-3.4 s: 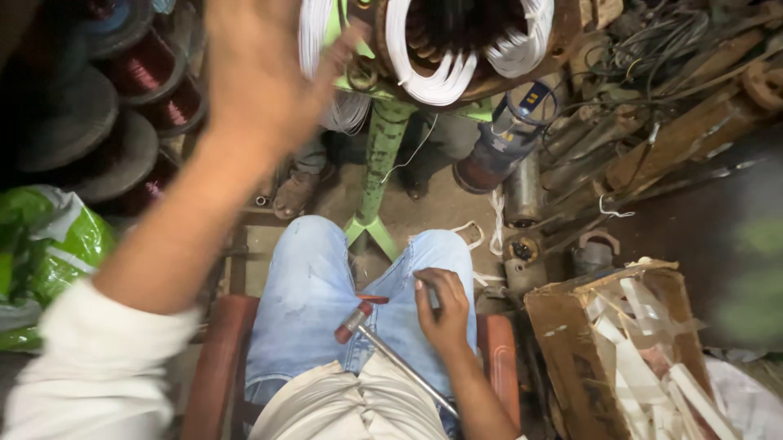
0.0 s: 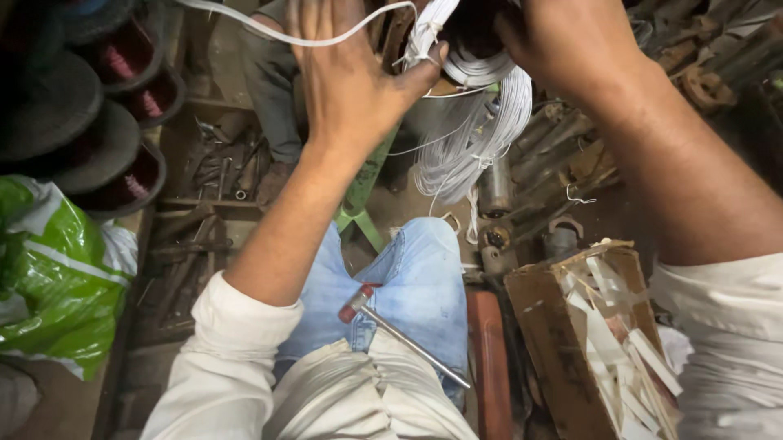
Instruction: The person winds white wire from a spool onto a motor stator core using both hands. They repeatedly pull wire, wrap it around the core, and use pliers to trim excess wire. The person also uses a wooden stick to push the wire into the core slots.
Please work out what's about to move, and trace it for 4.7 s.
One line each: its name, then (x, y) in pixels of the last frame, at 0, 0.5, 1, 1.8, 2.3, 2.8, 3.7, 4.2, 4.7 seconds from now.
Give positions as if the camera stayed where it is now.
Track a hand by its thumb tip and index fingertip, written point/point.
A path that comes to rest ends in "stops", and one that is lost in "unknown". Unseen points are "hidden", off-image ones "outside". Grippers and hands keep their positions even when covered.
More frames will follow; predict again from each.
small red-headed hammer with steel handle: (399, 337) (399, 337) (399, 337) (399, 337) (399, 337) (399, 337) (159, 133) hidden hidden
rusty motor stator with white windings: (459, 34) (442, 54) (432, 62) (444, 71) (440, 78) (440, 65) (439, 41) stops
left hand: (428, 55)/outside (401, 54)/(363, 16) (391, 85)/(346, 28) (369, 81)/(383, 70) (391, 86)/(394, 70) unknown

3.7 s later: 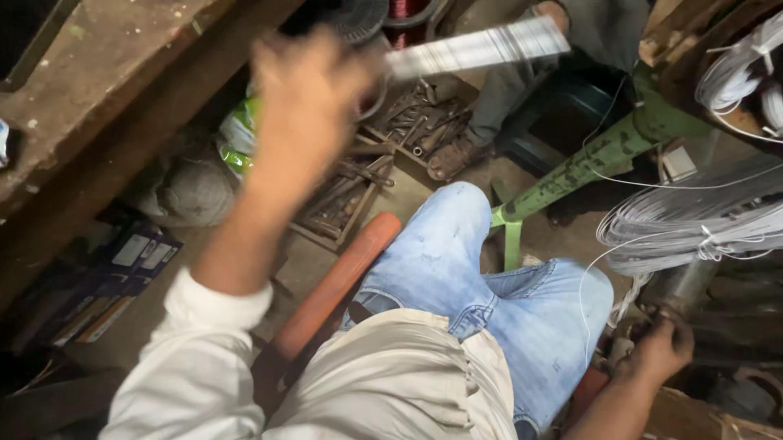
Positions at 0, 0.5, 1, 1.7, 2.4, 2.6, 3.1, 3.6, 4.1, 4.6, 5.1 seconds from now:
large bunch of white wire coils: (697, 226) (697, 226) (697, 226) (697, 226) (697, 226) (697, 226) (697, 226) (697, 226) outside (769, 213) (743, 221)
right hand: (665, 310)/(664, 303) (666, 312)/(666, 308) (679, 312)/(675, 308) (671, 310)/(664, 306) (667, 306)/(660, 303) (667, 305)/(660, 302) (696, 284)/(701, 270) (687, 269)/(695, 269) (690, 285)/(697, 283) (721, 295)/(688, 296) (773, 333)/(742, 340)

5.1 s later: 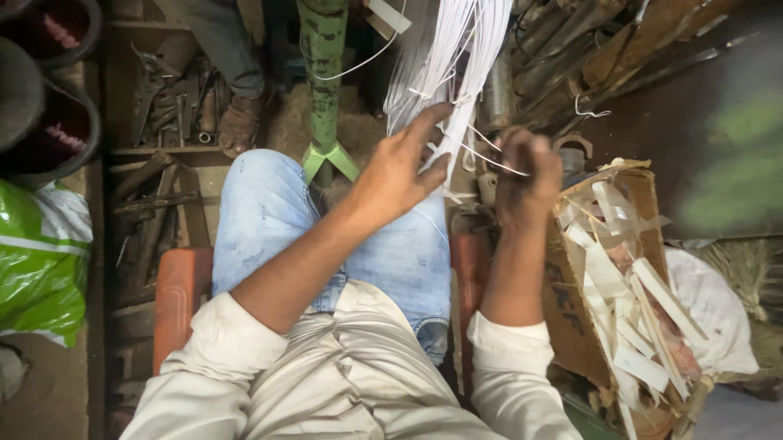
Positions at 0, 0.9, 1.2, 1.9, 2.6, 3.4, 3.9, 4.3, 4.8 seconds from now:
large bunch of white wire coils: (440, 61) (437, 47) (414, 70) stops
single tied loop of white wire: (467, 92) (453, 67) (449, 72) (477, 84) (508, 63) (519, 193) (511, 248) (471, 263) (435, 236)
left hand: (442, 160)/(444, 104) (434, 152)/(436, 123) (493, 230)/(491, 186) (394, 238)/(398, 204) (386, 274)/(398, 237) (399, 272)/(383, 206) (412, 267)/(392, 171) (392, 287)/(406, 263) (289, 204)/(352, 231)
right hand: (516, 145)/(506, 161) (472, 109)/(481, 77) (586, 131)/(517, 128) (487, 45)/(493, 23) (502, 49)/(524, 12) (684, 175)/(671, 134) (672, 295)/(662, 271) (597, 271)/(600, 251) (587, 267)/(594, 267)

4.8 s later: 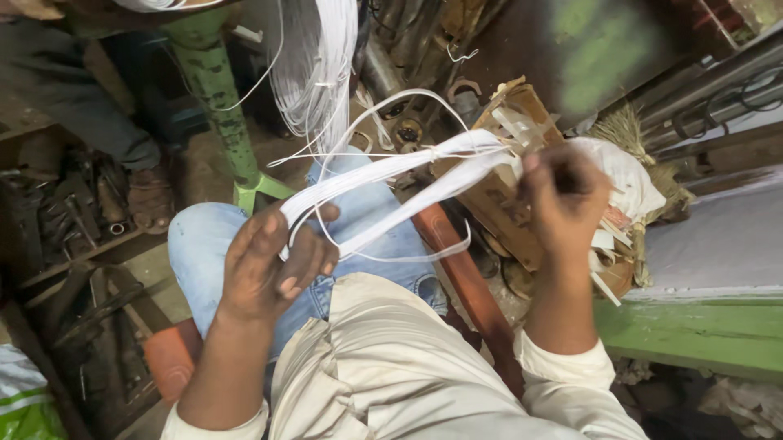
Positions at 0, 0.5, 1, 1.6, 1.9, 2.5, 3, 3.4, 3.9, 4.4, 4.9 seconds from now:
single tied loop of white wire: (398, 189) (374, 182) (375, 172) (366, 171) (362, 168) (356, 163) (352, 199) (311, 210) (357, 225) (356, 254) (371, 242)
left hand: (264, 218)/(328, 220) (236, 205)/(294, 222) (250, 208)/(292, 234) (235, 199)/(297, 206) (241, 202)/(303, 212) (238, 195)/(298, 202) (220, 216)/(282, 238) (207, 250)/(258, 248) (248, 256)/(278, 262) (320, 272)/(326, 271) (357, 246)/(349, 223)
right hand: (517, 164)/(522, 163) (467, 165)/(480, 155) (478, 163)/(488, 143) (498, 147)/(506, 138) (462, 158)/(471, 153) (518, 156)/(526, 144) (625, 137)/(652, 109) (544, 215)/(562, 126) (463, 218)/(448, 189) (437, 232)/(409, 206) (428, 219)/(406, 198)

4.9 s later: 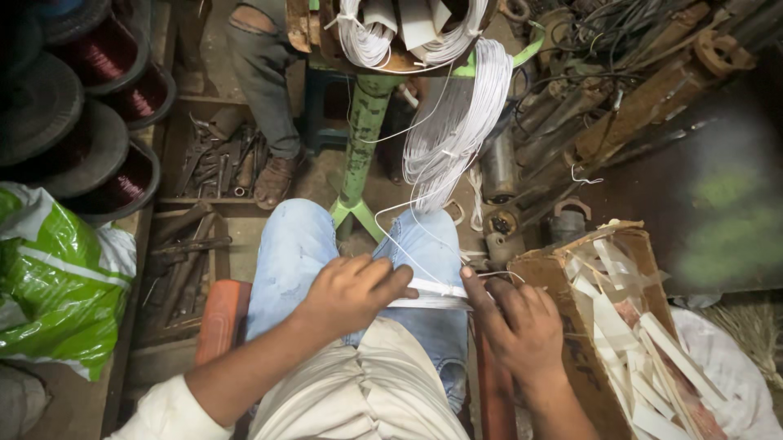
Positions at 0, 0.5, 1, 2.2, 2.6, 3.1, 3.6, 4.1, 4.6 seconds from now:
single tied loop of white wire: (422, 293) (409, 299) (400, 291) (425, 293) (392, 298) (388, 284) (404, 254) (416, 243) (405, 229)
left hand: (408, 291)/(412, 268) (421, 305)/(413, 284) (384, 296)/(393, 278) (363, 305)/(380, 259) (376, 321)/(402, 263) (389, 306)/(415, 252) (364, 221)/(408, 195) (390, 193)/(435, 176) (377, 171)/(433, 169)
right hand: (482, 301)/(470, 271) (453, 302)/(450, 288) (461, 324)/(460, 310) (520, 296)/(510, 280) (419, 297)/(421, 248) (436, 264)/(432, 262) (411, 326)/(466, 261) (417, 309)/(458, 248) (426, 256)/(441, 221)

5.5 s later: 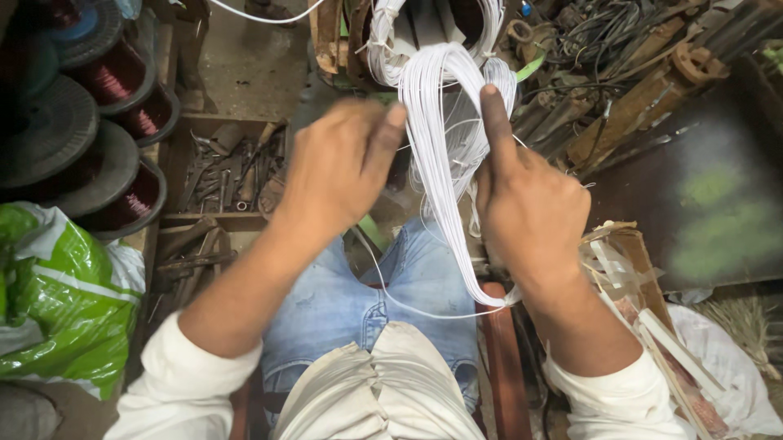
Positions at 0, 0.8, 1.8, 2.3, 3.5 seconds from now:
single tied loop of white wire: (455, 165) (441, 153) (450, 143) (452, 128) (436, 55)
left hand: (400, 122)/(397, 113) (405, 111)/(414, 69) (415, 117)/(414, 77) (425, 146)/(404, 95) (401, 139)/(412, 103)
right hand: (488, 161)/(490, 92) (451, 102)/(467, 45) (468, 108)/(465, 53) (488, 123)/(469, 67) (458, 147)/(446, 89)

